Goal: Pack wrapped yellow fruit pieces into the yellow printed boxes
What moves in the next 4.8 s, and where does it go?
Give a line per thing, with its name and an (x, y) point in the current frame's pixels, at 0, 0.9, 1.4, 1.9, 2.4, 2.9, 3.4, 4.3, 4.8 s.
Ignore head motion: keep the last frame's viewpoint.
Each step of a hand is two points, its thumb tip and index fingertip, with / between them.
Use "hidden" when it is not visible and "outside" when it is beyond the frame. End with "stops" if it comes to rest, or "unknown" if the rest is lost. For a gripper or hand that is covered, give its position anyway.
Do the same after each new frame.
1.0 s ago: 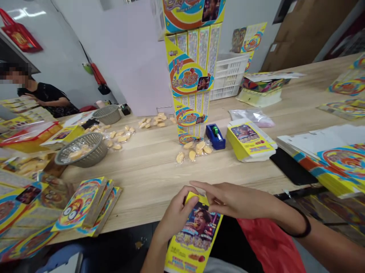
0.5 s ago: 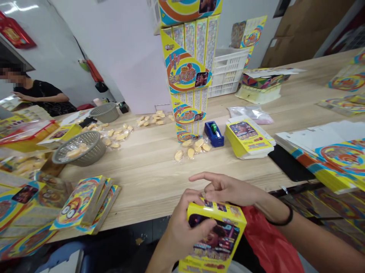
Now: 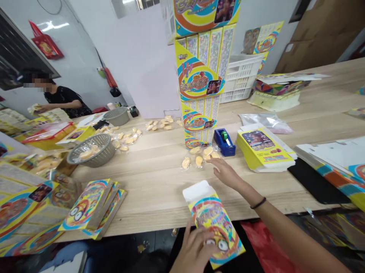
yellow printed box: (216, 226) (204, 228) (204, 228) (204, 228) (204, 228) (204, 228) (204, 228) (220, 248) (220, 249)
bunch of wrapped yellow fruit pieces: (199, 161) (218, 171) (215, 175) (230, 179) (226, 182) (234, 185) (237, 184) (232, 199) (217, 207)
left hand: (217, 264)/(219, 247) (194, 161)/(189, 158) (199, 159)/(206, 170) (202, 156)/(199, 154) (195, 160)/(204, 172) (220, 154)/(213, 145) (200, 148)/(208, 158) (210, 214)/(210, 214) (202, 220)/(199, 205)
right hand: (214, 167)/(205, 161) (217, 164)/(214, 164) (218, 168)/(209, 169) (228, 175)/(224, 170) (225, 181)/(218, 172) (236, 183)/(234, 176) (240, 181)/(236, 170) (233, 195)/(231, 190) (217, 208)/(214, 207)

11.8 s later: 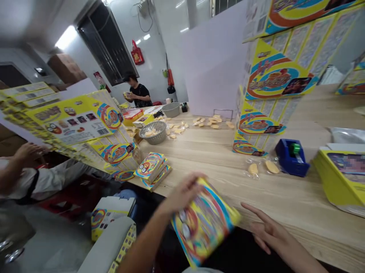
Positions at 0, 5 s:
yellow printed box: (204, 221) (145, 161)
pile of wrapped yellow fruit pieces: (208, 121) (219, 153)
left hand: (199, 183)/(202, 177) (214, 146)/(214, 140)
right hand: (253, 222)/(242, 205) (233, 170)/(239, 163)

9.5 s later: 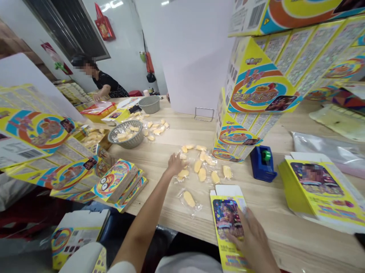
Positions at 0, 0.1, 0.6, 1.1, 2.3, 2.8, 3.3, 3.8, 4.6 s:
yellow printed box: (230, 227) (233, 229) (227, 234) (236, 235) (233, 252) (227, 248) (225, 242) (224, 235) outside
left hand: (188, 159)/(181, 153) (189, 160)/(183, 154) (236, 208)/(227, 210) (237, 222)/(232, 202) (224, 221)/(220, 205) (214, 207)/(217, 204) (215, 204)/(216, 203) (219, 202)/(215, 196) (247, 257)/(248, 249)
right hand: (232, 228)/(239, 209) (235, 227)/(244, 210) (236, 232)/(236, 212) (234, 228)/(233, 224) (239, 213)/(237, 211) (250, 221)/(239, 215) (274, 165)/(271, 168) unknown

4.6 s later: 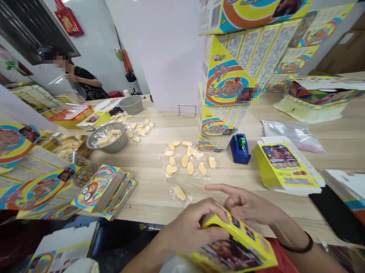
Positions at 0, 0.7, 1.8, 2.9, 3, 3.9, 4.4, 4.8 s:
yellow printed box: (234, 244) (221, 215) stops
bunch of wrapped yellow fruit pieces: (202, 169) (202, 167) (222, 176) (218, 200) (217, 204) (229, 203) (223, 206) (226, 207)
left hand: (227, 230)/(227, 223) (193, 169)/(191, 167) (192, 168)/(198, 167) (183, 170)/(196, 181) (192, 178)/(204, 187) (184, 157)/(186, 156) (178, 168)/(192, 180) (176, 159)/(183, 168)
right hand: (227, 208)/(206, 184) (202, 169)/(204, 166) (216, 170)/(213, 177) (219, 188)/(210, 189) (218, 193)/(210, 198) (233, 193)/(221, 187) (225, 199)/(216, 187) (228, 199)/(219, 187)

